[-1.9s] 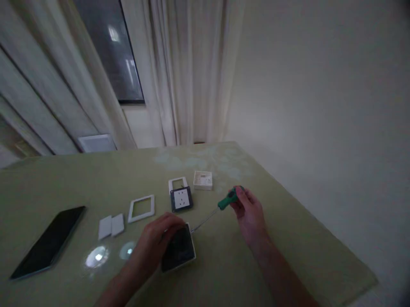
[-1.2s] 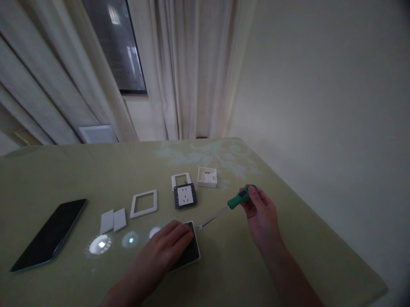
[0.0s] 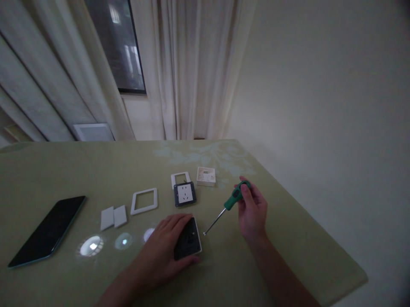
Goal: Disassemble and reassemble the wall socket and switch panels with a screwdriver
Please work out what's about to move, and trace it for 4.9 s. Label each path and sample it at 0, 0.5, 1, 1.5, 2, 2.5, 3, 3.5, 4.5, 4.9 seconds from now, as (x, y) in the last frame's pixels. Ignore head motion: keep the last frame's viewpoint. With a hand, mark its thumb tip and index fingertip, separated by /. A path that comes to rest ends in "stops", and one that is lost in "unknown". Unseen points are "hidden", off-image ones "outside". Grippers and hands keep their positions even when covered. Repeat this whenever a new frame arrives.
green-handled screwdriver: (228, 206) (192, 198) (194, 196) (196, 194) (194, 198) (192, 198) (192, 199) (199, 204) (194, 198) (201, 200)
dark switch module in white box: (188, 239) (184, 232) stops
left hand: (193, 253)/(193, 214) (183, 242)/(185, 211) stops
right hand: (242, 184)/(243, 178) (188, 193)/(189, 172) (191, 190)/(190, 173) (193, 186)/(194, 170) (197, 194)/(181, 175) (191, 201)/(180, 182) (188, 204)/(180, 184) (187, 203)/(189, 190) (195, 196)/(181, 171) (192, 198)/(186, 182)

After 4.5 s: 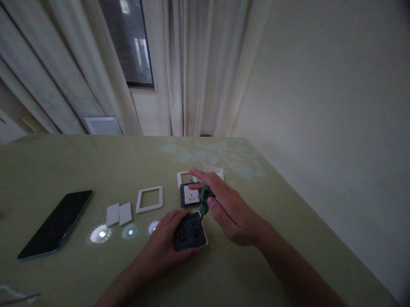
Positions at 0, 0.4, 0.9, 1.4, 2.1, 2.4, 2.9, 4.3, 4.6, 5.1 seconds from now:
green-handled screwdriver: (204, 206) (211, 208) (204, 207) (206, 205) (204, 208) (205, 206) (203, 208) (242, 214) stops
dark switch module in white box: (191, 233) (191, 232) (190, 233) (191, 233) (191, 234) (191, 233) (190, 234) (195, 255) stops
white switch rocker: (126, 213) (126, 213) (126, 213) (126, 213) (126, 213) (126, 213) (126, 213) (130, 221) (184, 241) (184, 245)
left hand: (192, 247)/(194, 214) (192, 247)/(193, 213) (191, 246)/(194, 214) (192, 247)/(193, 213) (191, 246)/(193, 213) (192, 246)/(193, 212) (192, 246)/(193, 212) (144, 221)/(141, 210) (194, 244)/(191, 228) (192, 254)/(195, 233)
right hand: (205, 203)/(191, 175) (201, 205)/(196, 186) (201, 208)/(190, 177) (203, 197)/(195, 177) (198, 214)/(190, 191) (200, 208)/(197, 196) (205, 205)/(191, 197) (253, 205)/(255, 206) stops

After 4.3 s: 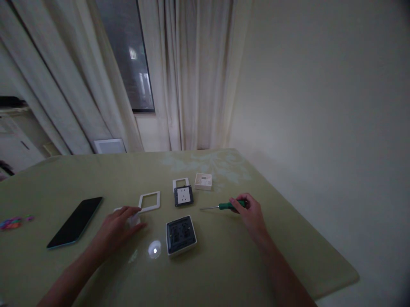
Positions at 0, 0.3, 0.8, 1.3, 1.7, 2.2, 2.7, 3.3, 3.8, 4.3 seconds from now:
white switch rocker: (133, 220) (176, 231) (176, 233) (176, 238) (176, 234) stops
white switch rocker: (117, 211) (117, 211) (117, 211) (117, 211) (117, 211) (135, 239) (184, 232) (186, 228) stops
left hand: (144, 220)/(142, 212) (185, 234)/(183, 221) (184, 242)/(186, 226) (178, 252)/(183, 229) (149, 221)/(149, 202) (140, 243)/(143, 225) (186, 241)/(189, 223) (189, 239)/(189, 227) (189, 241)/(193, 229) (187, 240)/(194, 228)

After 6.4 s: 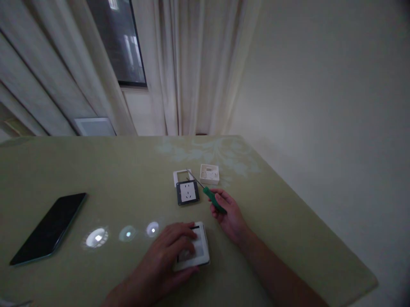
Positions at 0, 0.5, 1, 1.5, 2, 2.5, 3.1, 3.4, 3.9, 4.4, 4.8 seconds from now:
green-handled screwdriver: (208, 192) (206, 193) (207, 194) (215, 188) (249, 172) (246, 175) (215, 192) (212, 180) (211, 185) (200, 200) (207, 202)
dark switch module in white box: (193, 248) (194, 250) (196, 251) (193, 250) (224, 220) (237, 207) (250, 194) stops
white switch rocker: hidden hidden hidden (186, 253) hidden hidden (247, 191) stops
white switch rocker: (198, 246) (197, 247) (199, 249) (197, 248) (226, 217) (240, 204) (254, 190) stops
white switch cover frame: (192, 246) (193, 247) (195, 250) (193, 251) (225, 219) (238, 205) (251, 191) stops
grey and white socket module: (188, 192) (188, 192) (188, 192) (188, 192) (188, 192) (188, 192) (191, 208) (196, 218) (175, 213) (177, 223) (184, 222)
open white mounting box: (209, 174) (209, 174) (209, 174) (209, 174) (209, 174) (209, 174) (209, 174) (208, 174) (207, 181) (183, 241) (183, 243)
left hand: (193, 265)/(193, 255) (197, 263)/(204, 229) (201, 260)/(208, 235) (197, 260)/(199, 225) (228, 232)/(225, 199) (257, 193)/(256, 185) (169, 215)/(179, 200) (183, 237)/(201, 213) (160, 221)/(177, 212) (165, 223)/(183, 214) (171, 225)/(179, 208)
right hand: (215, 194)/(211, 192) (213, 196)/(210, 193) (214, 196)/(210, 193) (222, 191)/(217, 188) (254, 176)/(254, 173) (244, 183)/(251, 172) (212, 196)/(214, 198) (210, 182)/(210, 175) (208, 189)/(207, 190) (188, 202)/(189, 215) (191, 215)/(192, 207)

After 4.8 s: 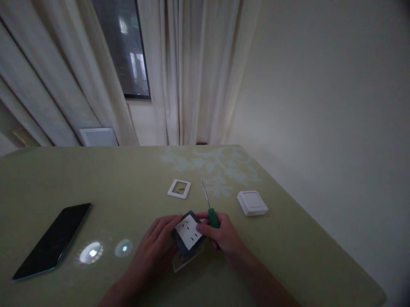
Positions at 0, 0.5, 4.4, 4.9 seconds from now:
grey and white socket module: (189, 233) (185, 237) (193, 247) (193, 247)
left hand: (175, 236)/(183, 218) (181, 259)/(183, 218) unknown
right hand: (196, 225)/(196, 217) (192, 233)/(192, 219) (199, 212)/(199, 219) (199, 212)/(199, 220)

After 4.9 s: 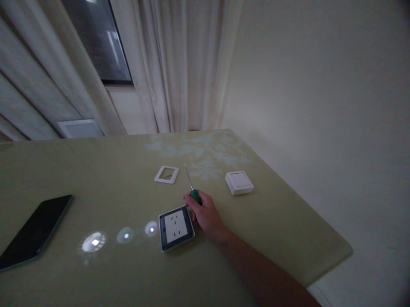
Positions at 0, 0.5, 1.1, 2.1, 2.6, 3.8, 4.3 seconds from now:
green-handled screwdriver: (193, 193) (194, 192) (193, 191) (196, 191) (196, 190) (185, 210) (184, 210)
small metal screw: (168, 177) (168, 177) hidden (164, 227) (168, 232) (168, 233) hidden
right hand: (185, 195)/(187, 202) (185, 195)/(187, 201) (185, 193)/(186, 200) (187, 193)/(188, 200) (187, 192)/(188, 199) (182, 250)/(177, 210) (177, 238)/(176, 207)

